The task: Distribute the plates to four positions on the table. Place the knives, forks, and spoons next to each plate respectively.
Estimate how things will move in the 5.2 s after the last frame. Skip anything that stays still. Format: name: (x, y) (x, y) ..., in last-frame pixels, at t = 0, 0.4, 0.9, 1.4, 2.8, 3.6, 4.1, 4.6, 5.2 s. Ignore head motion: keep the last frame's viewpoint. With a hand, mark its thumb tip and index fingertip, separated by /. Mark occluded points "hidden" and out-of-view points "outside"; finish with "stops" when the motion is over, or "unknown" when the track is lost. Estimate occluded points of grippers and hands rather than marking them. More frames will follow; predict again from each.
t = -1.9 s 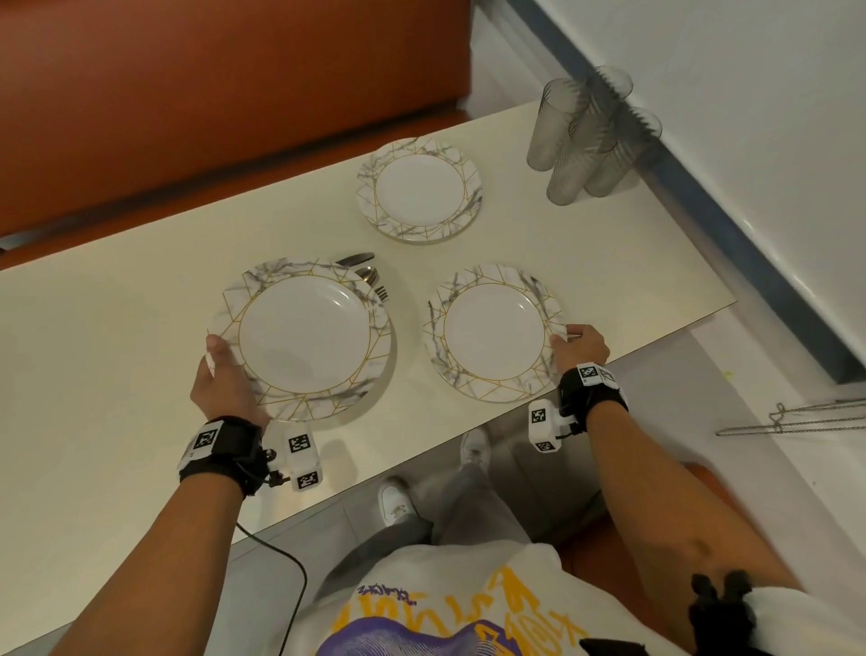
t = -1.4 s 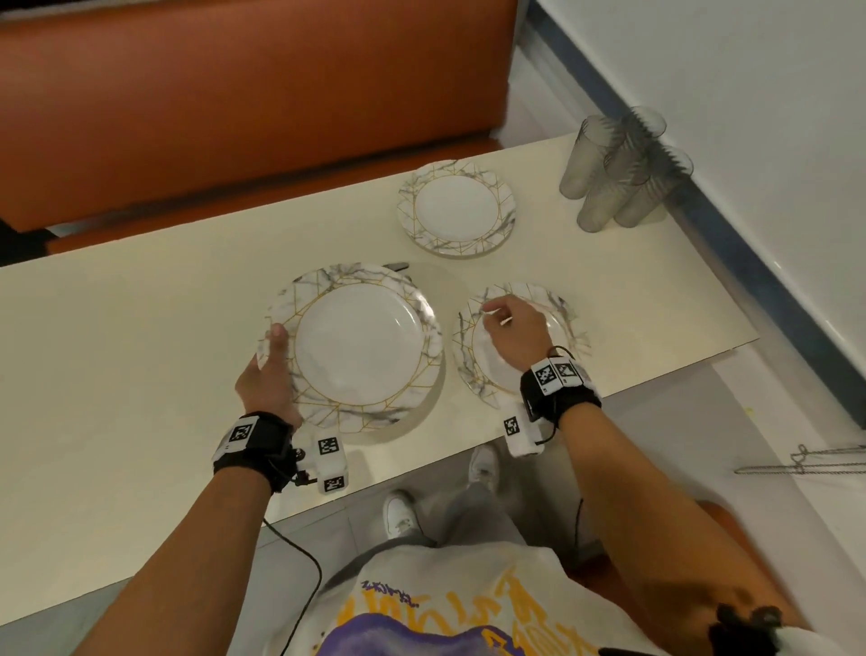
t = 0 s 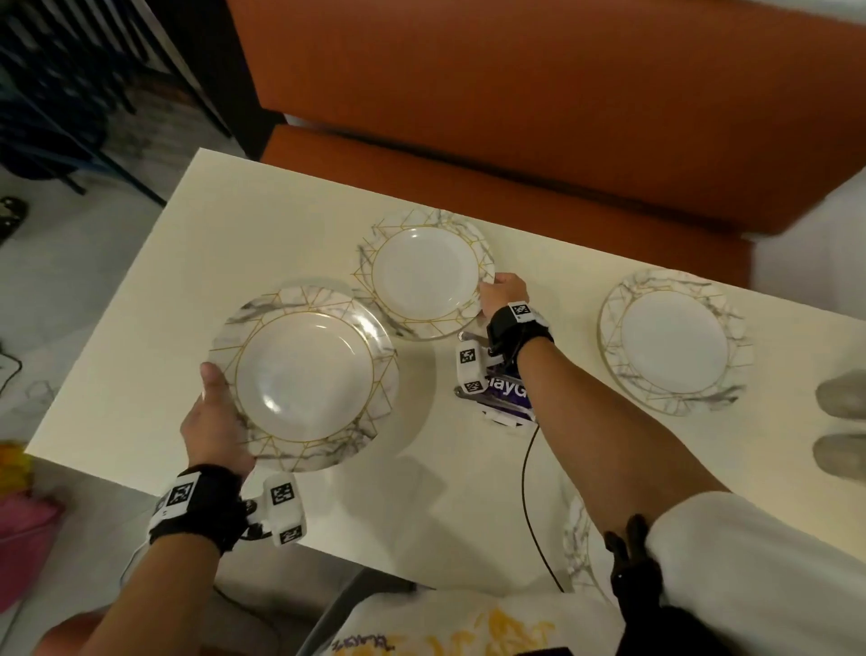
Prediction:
white marble-rimmed plate: (425, 272) (413, 270) (406, 268) stops
white marble-rimmed plate: (304, 376) (305, 369) (310, 377) (338, 420) (331, 454) stops
silver table knife: (537, 344) (537, 344) (537, 344) (537, 344) (537, 344) (517, 355) (513, 357) (519, 324) (466, 357)
left hand: (205, 360)/(243, 378) (207, 353)/(244, 367) (207, 364)/(249, 377) (272, 417)/(270, 404) (323, 397)/(330, 385) (507, 354)/(517, 338) (501, 353)/(512, 350) (507, 336)/(510, 331) (463, 394)/(460, 383)
right hand: (483, 284)/(479, 287) (463, 291)/(472, 291) (469, 295)/(466, 284) (410, 418)/(423, 390) (482, 448)/(484, 432) (554, 363)/(549, 352) (555, 361)/(552, 354) (561, 319)/(559, 310) (474, 373)/(475, 377)

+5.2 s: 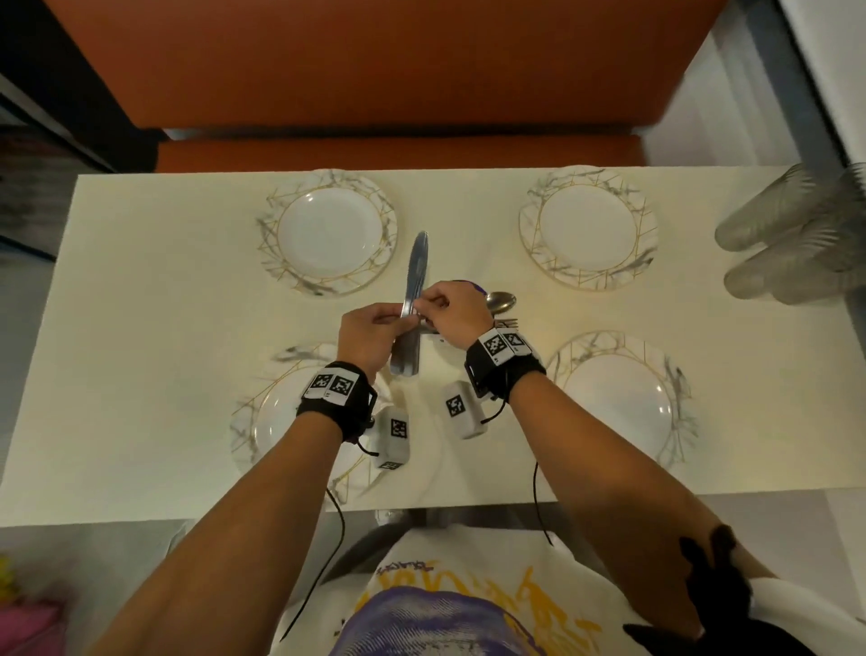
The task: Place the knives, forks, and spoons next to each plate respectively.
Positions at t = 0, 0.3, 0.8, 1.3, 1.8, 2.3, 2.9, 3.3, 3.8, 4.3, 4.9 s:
silver table knife: hidden (420, 372) (417, 431) (416, 431) (408, 434) (425, 440) stops
silver table knife: hidden hidden hidden hidden hidden (391, 403) (568, 372) (741, 388) (732, 423) (720, 427) hidden
silver table knife: (413, 300) (374, 353) (349, 387) (349, 385) (354, 387) (382, 383) (526, 354) (623, 361) (637, 363) (631, 368) (645, 358)
left hand: (414, 322)/(408, 315) (379, 372)/(377, 365) (353, 406)/(351, 400) (352, 403)/(351, 397) (357, 405)/(354, 397) (389, 398)/(385, 390) (532, 374)/(526, 367) (634, 380)/(626, 374) (649, 382)/(642, 378) (643, 386)/(636, 381) (661, 378)/(649, 365)
right hand: (418, 301)/(420, 305) (421, 367)/(422, 372) (412, 425)/(424, 433) (419, 432)/(422, 386) (411, 432)/(412, 387) (421, 390)/(422, 376) (554, 353)/(552, 356) (727, 381)/(712, 372) (704, 413)/(717, 419) (702, 415)/(701, 419) (698, 359)/(694, 361)

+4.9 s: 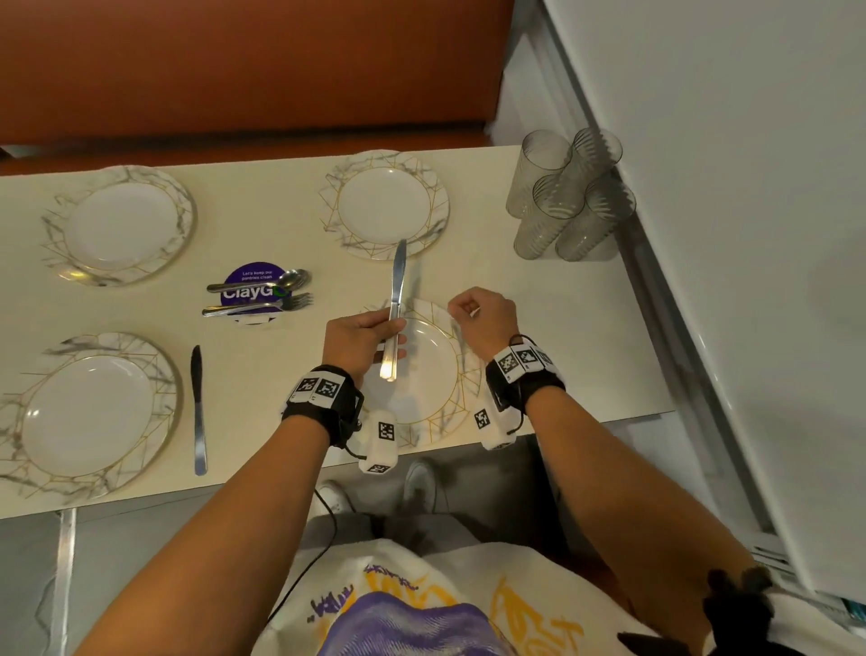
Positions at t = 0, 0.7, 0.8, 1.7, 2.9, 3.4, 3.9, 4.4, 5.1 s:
silver table knife: hidden hidden hidden (273, 175) (310, 216) stops
silver table knife: (394, 310) (319, 233) (301, 227) (294, 189) (362, 189) (363, 189) (339, 186) (226, 204) (24, 239)
left hand: (404, 325)/(400, 316) (297, 279)/(306, 265) (274, 261)/(282, 253) (271, 189)/(264, 160) (311, 220)/(307, 218) (309, 218)/(306, 215) (276, 200)/(282, 209) (221, 214)/(222, 200) (14, 249)/(20, 240)
right hand: (455, 309)/(453, 311) (329, 188)/(333, 202) (327, 184)/(329, 195) (316, 227)/(313, 225) (375, 224)/(372, 219) (375, 225)/(372, 220) (354, 223)/(351, 219) (245, 251)/(246, 243) (119, 272)/(101, 272)

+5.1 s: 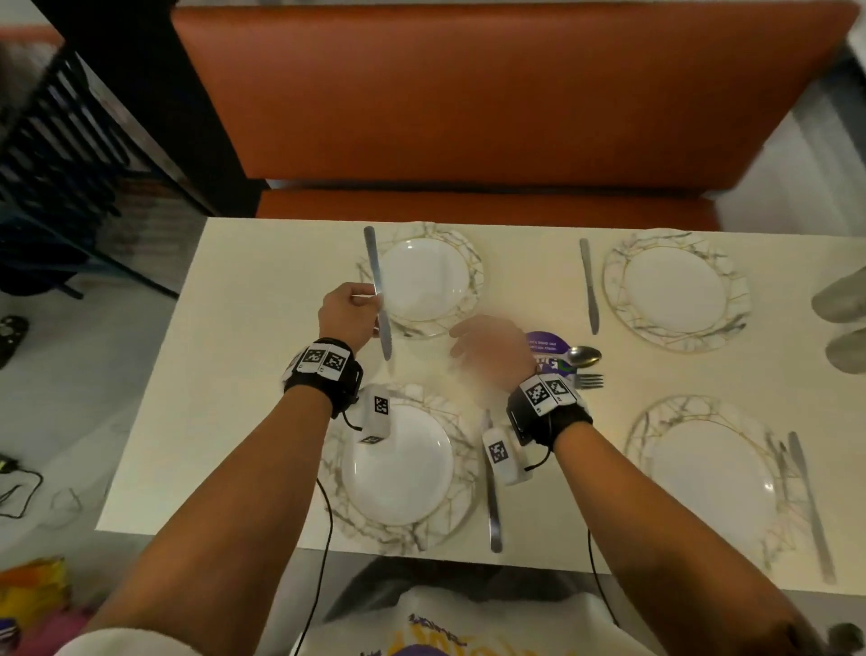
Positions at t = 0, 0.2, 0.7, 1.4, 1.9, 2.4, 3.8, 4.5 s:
silver table knife: (377, 292) (338, 279) stops
silver spoon: hidden hidden hidden hidden hidden hidden (510, 374) (513, 470)
silver spoon: (568, 357) (568, 357) (568, 357) (568, 357) (568, 357) (552, 355) (497, 377) (454, 409)
left hand: (372, 302)/(373, 293) (330, 288)/(338, 283) (333, 285)/(342, 284) (336, 272)/(339, 279) (434, 282)/(434, 284) (544, 351)/(545, 345) (503, 386)/(507, 384) (457, 421)/(461, 415)
right hand: (472, 341)/(455, 338) (447, 333)/(431, 328) (455, 324)/(443, 321) (460, 324)/(448, 321) (531, 333)/(521, 329) (588, 350)/(592, 351) (516, 360)/(514, 376) (511, 464)/(518, 465)

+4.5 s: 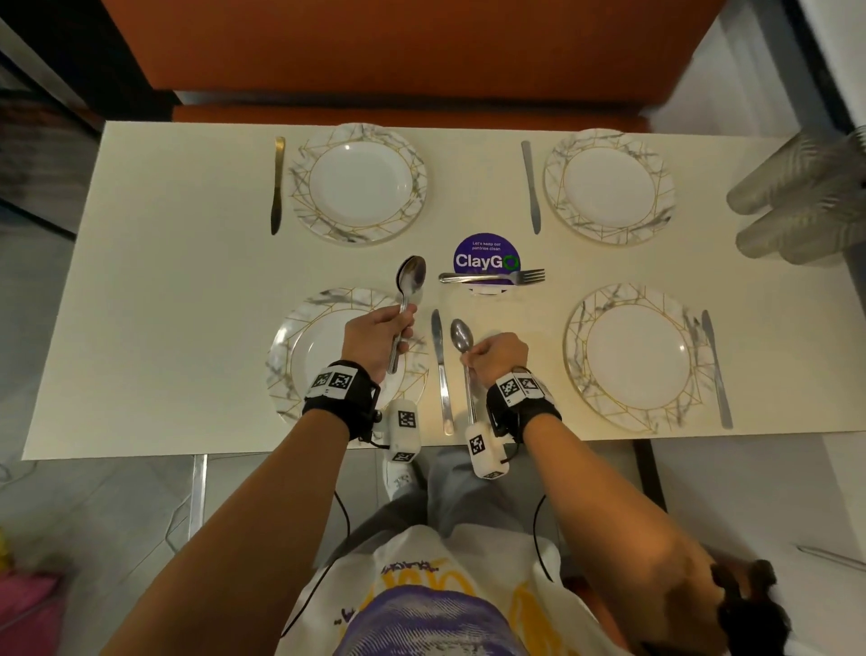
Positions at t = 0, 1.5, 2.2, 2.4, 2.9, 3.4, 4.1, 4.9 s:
silver spoon: hidden hidden (550, 305) (636, 306) (714, 357) (710, 368) (727, 367) (732, 362)
silver spoon: (405, 308) (410, 318) (587, 307) (691, 308) (755, 310) (762, 316) (766, 315) (673, 214)
left hand: (408, 316)/(412, 312) (409, 320)/(420, 318) (559, 313)/(558, 312) (642, 312)/(638, 314) (669, 322)/(691, 318) (673, 326)/(689, 318) (672, 324)/(691, 318) (599, 250)/(600, 239)
right hand: (463, 358)/(470, 359) (451, 366)/(451, 350) (563, 297)/(561, 298) (655, 297)/(650, 299) (745, 351)/(734, 351) (738, 363)/(736, 364) (758, 336)/(752, 339) (632, 194)/(628, 191)

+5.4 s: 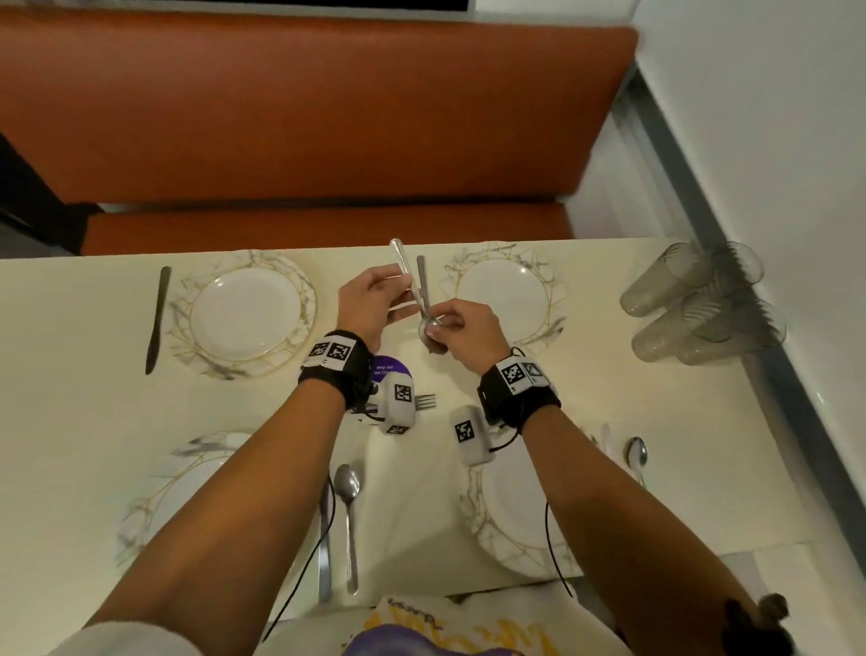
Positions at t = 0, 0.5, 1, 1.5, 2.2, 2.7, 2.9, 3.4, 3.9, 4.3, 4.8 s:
silver spoon: (415, 295) (440, 298) (465, 298) (470, 297) (458, 297) (406, 316) (372, 335) (176, 332) (130, 320) stops
left hand: (407, 285)/(404, 275) (408, 289)/(409, 280) (408, 295)/(412, 293) (405, 294)/(399, 300) (386, 280)/(385, 295) (399, 323)/(406, 324) (370, 350)/(372, 346) (172, 342)/(175, 339) (114, 325)/(128, 332) (128, 317)/(134, 326) (119, 319)/(129, 325)
right hand: (429, 329)/(429, 316) (448, 328)/(447, 323) (472, 327)/(470, 323) (478, 324)/(475, 320) (468, 325)/(466, 320) (415, 347)/(413, 339) (383, 368)/(381, 358) (259, 384)/(246, 379) (232, 367)/(220, 364) (236, 354)/(220, 349) (244, 353)/(231, 348)

